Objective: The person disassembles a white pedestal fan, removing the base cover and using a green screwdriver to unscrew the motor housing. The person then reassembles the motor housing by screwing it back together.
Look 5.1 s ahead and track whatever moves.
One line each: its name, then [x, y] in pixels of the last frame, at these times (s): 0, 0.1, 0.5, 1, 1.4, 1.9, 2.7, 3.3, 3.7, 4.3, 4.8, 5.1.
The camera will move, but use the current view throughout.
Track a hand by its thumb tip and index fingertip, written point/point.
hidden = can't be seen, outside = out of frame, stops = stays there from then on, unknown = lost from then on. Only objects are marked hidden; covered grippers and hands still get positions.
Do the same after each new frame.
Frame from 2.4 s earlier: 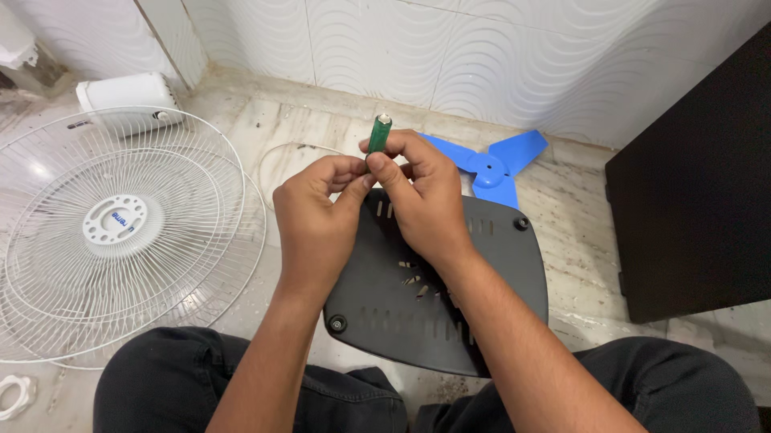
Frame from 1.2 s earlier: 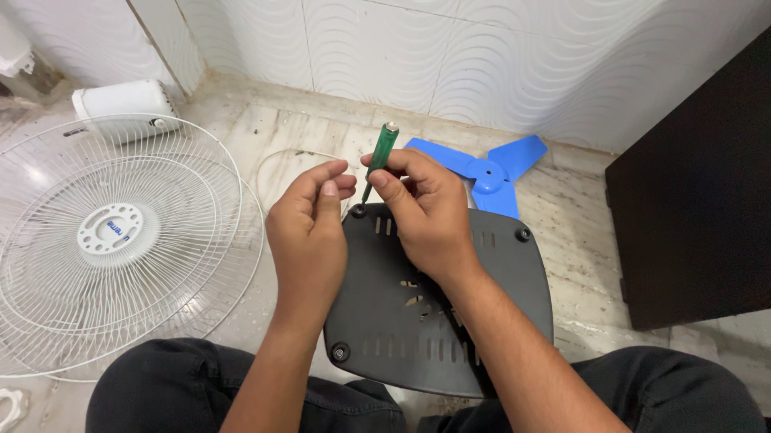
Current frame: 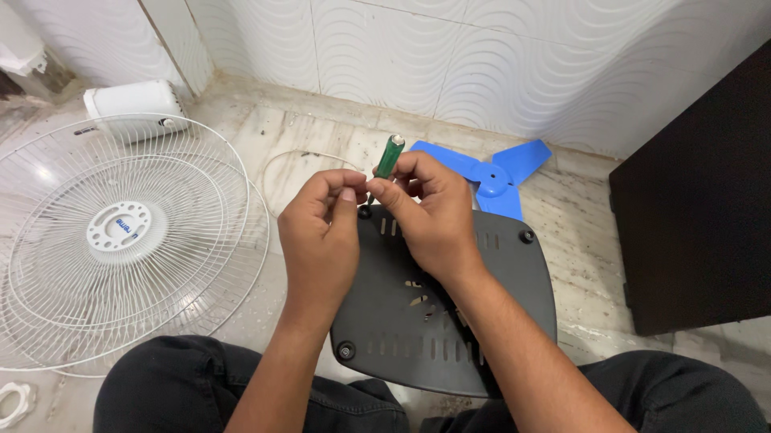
green-handled screwdriver: [384, 167] [386, 166] [385, 166] [401, 159] [409, 160] [404, 161] [388, 165] [423, 162] [492, 132] [466, 179] [487, 201] [483, 219]
white fan stand with black-bottomed base: [440, 301] [440, 301] [440, 301] [440, 301] [440, 301] [440, 301] [440, 301] [447, 300] [436, 283] [430, 216] [421, 217] [426, 224]
left hand: [350, 188]/[361, 180] [363, 190]/[366, 184] [376, 189]/[373, 189] [362, 185]/[364, 169] [348, 186]/[357, 174] [352, 187]/[364, 180] [366, 192]/[372, 182] [392, 225]/[386, 226] [394, 211]/[387, 214] [431, 187]/[424, 172] [435, 248]/[437, 218] [418, 282]/[439, 242]
right hand: [370, 185]/[382, 186] [371, 181]/[388, 186] [372, 184]/[383, 181] [401, 169]/[387, 151] [408, 168]/[395, 154] [401, 171]/[388, 160] [383, 176]/[377, 170] [415, 169]/[411, 160] [475, 151]/[470, 146] [450, 177]/[450, 189] [458, 203]/[460, 215] [455, 233]/[462, 226]

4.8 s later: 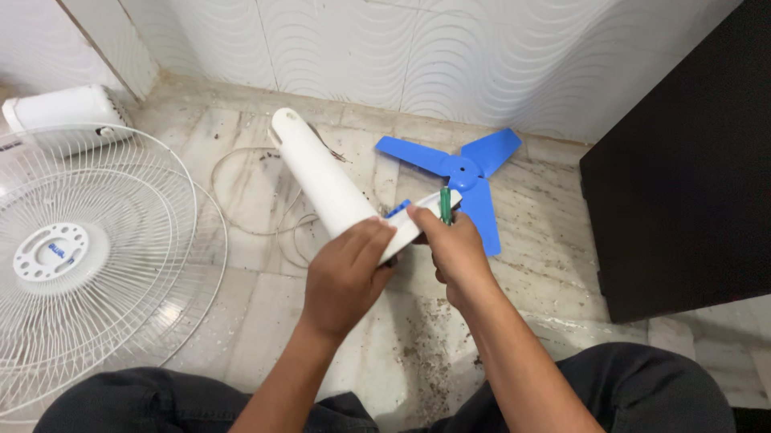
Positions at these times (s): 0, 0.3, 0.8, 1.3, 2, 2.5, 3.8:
green-handled screwdriver: [446, 206] [445, 223] [424, 255] [412, 272] [409, 275] [444, 200] [438, 163]
white fan stand with black-bottomed base: [376, 229] [385, 232] [376, 235] [374, 237] [373, 233] [365, 242] [382, 220]
left hand: [391, 260]/[390, 230] [381, 293]/[399, 251] [337, 290]/[360, 247] [327, 285]/[353, 257] [327, 294]/[348, 262] [312, 243]/[309, 214] [371, 195]/[353, 156]
right hand: [415, 210]/[420, 221] [416, 240]/[424, 231] [392, 263]/[402, 262] [385, 277]/[389, 282] [398, 284]/[392, 292] [421, 207]/[407, 205] [397, 164]/[395, 156]

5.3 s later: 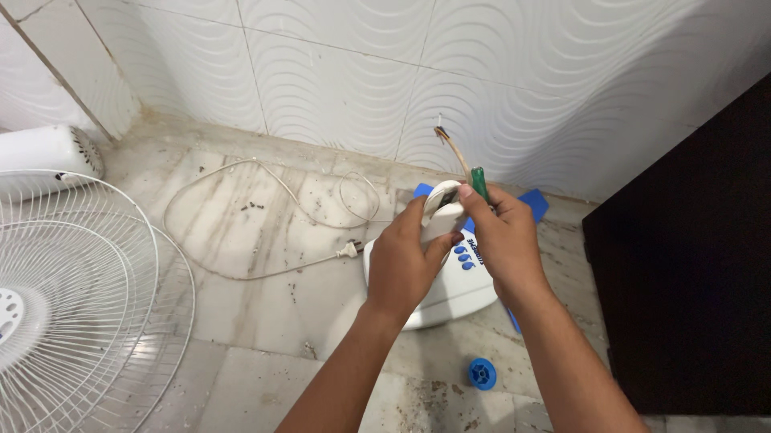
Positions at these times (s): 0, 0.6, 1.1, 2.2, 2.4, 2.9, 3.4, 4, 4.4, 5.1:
green-handled screwdriver: [479, 186] [503, 195] [524, 174] [433, 321] [433, 324] [444, 335] stops
white fan stand with black-bottomed base: [443, 272] [423, 273] [429, 253] [439, 250] stops
white wire fan grilles: [10, 320] [10, 320] [10, 320] [10, 320] [10, 320] [10, 320] [10, 320] outside outside outside
left hand: [457, 237]/[426, 194] [483, 256]/[449, 219] [478, 249]/[459, 206] [419, 330]/[410, 318] [435, 330]/[426, 316] [405, 316]/[398, 300] [273, 273]/[264, 245] [149, 321]/[149, 293] [160, 307]/[144, 277] [60, 152]/[24, 134]
right hand: [466, 190]/[454, 194] [479, 205]/[470, 200] [503, 169]/[496, 177] [446, 336]/[442, 330] [450, 331]/[446, 331] [426, 324]/[432, 313] [326, 265]/[332, 254] [280, 264]/[284, 255] [269, 254]/[273, 244] [151, 163]/[158, 158]

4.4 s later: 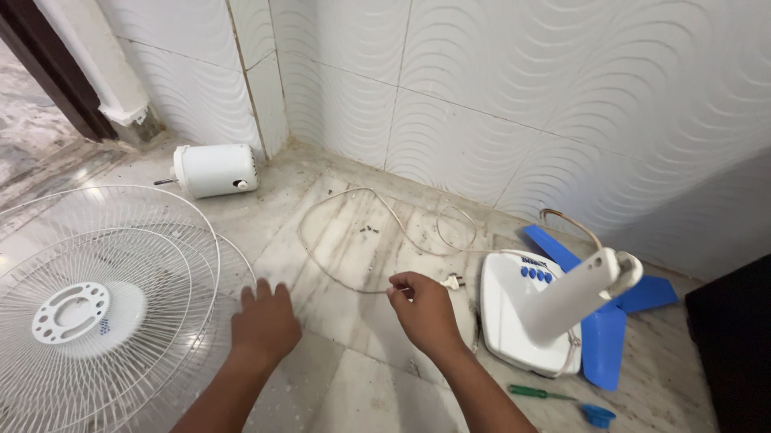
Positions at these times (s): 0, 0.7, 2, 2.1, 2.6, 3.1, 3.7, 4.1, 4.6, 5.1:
green-handled screwdriver: [538, 393] [538, 393] [538, 393] [538, 393] [538, 393] [538, 393] [538, 393] [538, 393] [538, 393] [552, 417]
white cylindrical motor housing: [216, 171] [216, 172] [321, 268] [356, 295] outside outside outside outside outside outside
left hand: [289, 320]/[278, 291] [231, 176]/[208, 160] [312, 258]/[283, 243] [353, 299]/[303, 264] outside/[487, 395] outside/[497, 423] outside [445, 414]/[451, 402] [423, 399]/[436, 387] [432, 398]/[431, 376]
right hand: [391, 291]/[393, 281] [297, 193]/[300, 189] [358, 255]/[361, 244] [407, 283]/[399, 273] outside outside [532, 427]/[516, 422] outside/[507, 407] [546, 415]/[539, 393] outside/[568, 420]

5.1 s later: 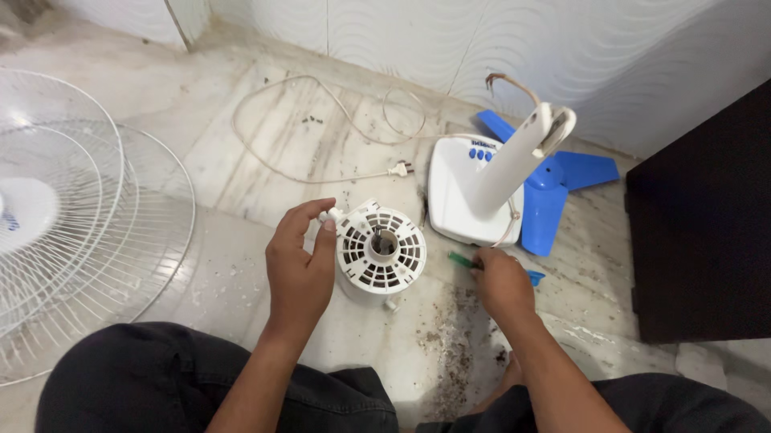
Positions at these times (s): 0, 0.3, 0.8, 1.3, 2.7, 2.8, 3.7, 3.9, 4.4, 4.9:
green-handled screwdriver: [465, 261] [481, 201] [466, 243] [450, 256] [473, 262] [470, 255] [457, 243] [467, 239] [470, 233] [456, 239]
white cylindrical motor housing: [381, 251] [386, 247] [382, 246] [381, 245] [380, 242] [379, 243] [375, 248] [377, 250] [379, 249] [362, 248]
left hand: [330, 218]/[333, 203] [383, 233]/[374, 205] [394, 263]/[379, 217] [390, 253]/[377, 214] [385, 250]/[379, 215] [383, 251]/[379, 217] [378, 257]/[375, 224] [380, 261]/[379, 220] [383, 257]/[377, 227] [350, 240]/[351, 215]
right hand: [475, 271]/[477, 260] [469, 210]/[480, 186] [452, 240]/[456, 226] [440, 257]/[437, 240] [456, 259]/[464, 249] [458, 247]/[462, 241] [450, 239]/[454, 231] [459, 234]/[464, 227] [461, 233]/[466, 225] [449, 237]/[454, 229]

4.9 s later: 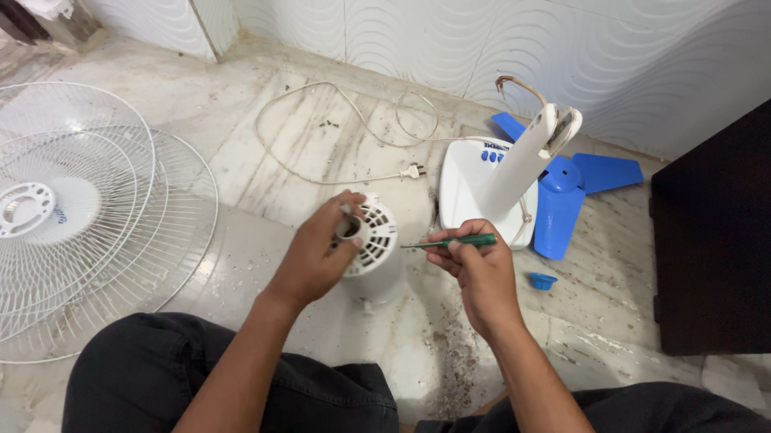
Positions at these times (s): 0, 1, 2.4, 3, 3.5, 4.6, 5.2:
green-handled screwdriver: [457, 242] [368, 268] [400, 259] [404, 259] [418, 250] [410, 244] [465, 237]
white cylindrical motor housing: [369, 250] [337, 247] [373, 255] [384, 244] [391, 243] [391, 242] [406, 242]
left hand: [357, 241]/[357, 217] [298, 217]/[302, 217] [360, 209]/[352, 210] [377, 198]/[365, 203] [389, 195]/[376, 198] [383, 191]/[372, 202] [408, 199]/[394, 216]
right hand: [456, 241]/[460, 232] [365, 270]/[370, 266] [413, 269]/[408, 273] [418, 268]/[409, 266] [428, 259]/[427, 255] [418, 253]/[411, 262] [439, 235]/[448, 234]

